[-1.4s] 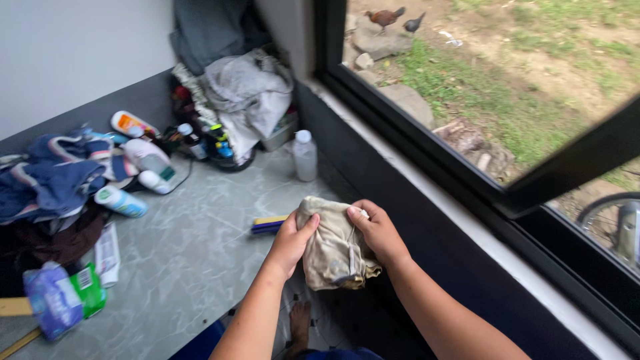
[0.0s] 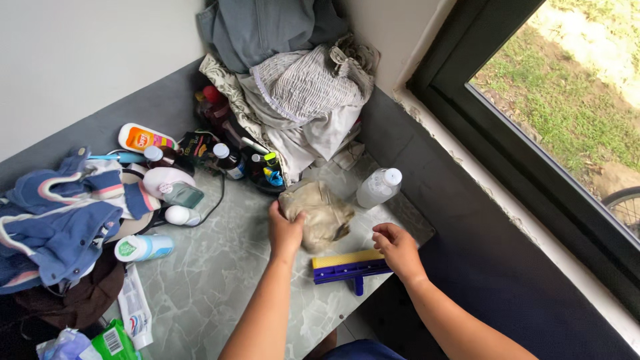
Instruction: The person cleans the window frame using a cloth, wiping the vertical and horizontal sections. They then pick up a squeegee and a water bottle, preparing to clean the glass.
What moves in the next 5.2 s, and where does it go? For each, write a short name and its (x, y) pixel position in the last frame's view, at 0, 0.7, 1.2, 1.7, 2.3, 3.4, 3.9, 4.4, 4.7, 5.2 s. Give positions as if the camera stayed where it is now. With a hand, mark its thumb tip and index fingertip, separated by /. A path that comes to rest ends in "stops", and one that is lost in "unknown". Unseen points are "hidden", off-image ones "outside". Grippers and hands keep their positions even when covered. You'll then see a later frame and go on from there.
blue and yellow squeegee: (352, 267) (361, 273) (389, 267) (420, 265) (485, 310) outside outside outside outside outside
clear plastic water bottle: (378, 188) (378, 188) (378, 188) (373, 191) (426, 263) outside outside outside outside outside
left hand: (304, 211)/(278, 198) (361, 299)/(354, 250) (399, 284)/(383, 247) (393, 205)/(367, 173) (456, 275)/(443, 236) outside outside outside outside outside
right hand: (376, 236)/(373, 231) (394, 275)/(398, 257) (391, 281)/(405, 246) (428, 275)/(451, 264) (506, 337)/(546, 340) outside outside outside outside outside

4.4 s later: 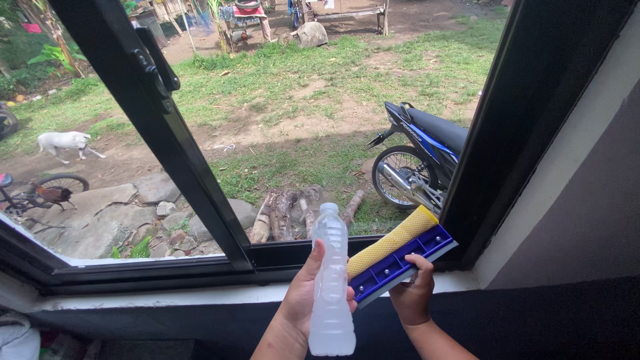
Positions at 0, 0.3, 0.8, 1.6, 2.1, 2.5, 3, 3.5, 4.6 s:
blue and yellow squeegee: (399, 257) (399, 253) (394, 247) (405, 243) (405, 243) (401, 248) (396, 250) (401, 248) (376, 225)
clear plastic water bottle: (331, 281) (317, 264) (330, 255) (334, 249) (315, 252) (288, 255) (294, 249) (356, 237) (301, 297)
left hand: (311, 240)/(341, 269) (306, 227)/(334, 240) (339, 230)/(347, 238) (339, 218)/(352, 236) (318, 226)/(331, 239) (271, 224)/(298, 237) (271, 210)/(305, 218) (356, 205)/(380, 219) (299, 270)/(319, 276)
right hand: (382, 270)/(408, 257) (382, 267)/(410, 255) (377, 259)/(403, 247) (387, 255)/(414, 241) (392, 253)/(417, 242) (387, 257)/(413, 245) (383, 260)/(409, 248) (386, 259)/(414, 248) (371, 237)/(385, 217)

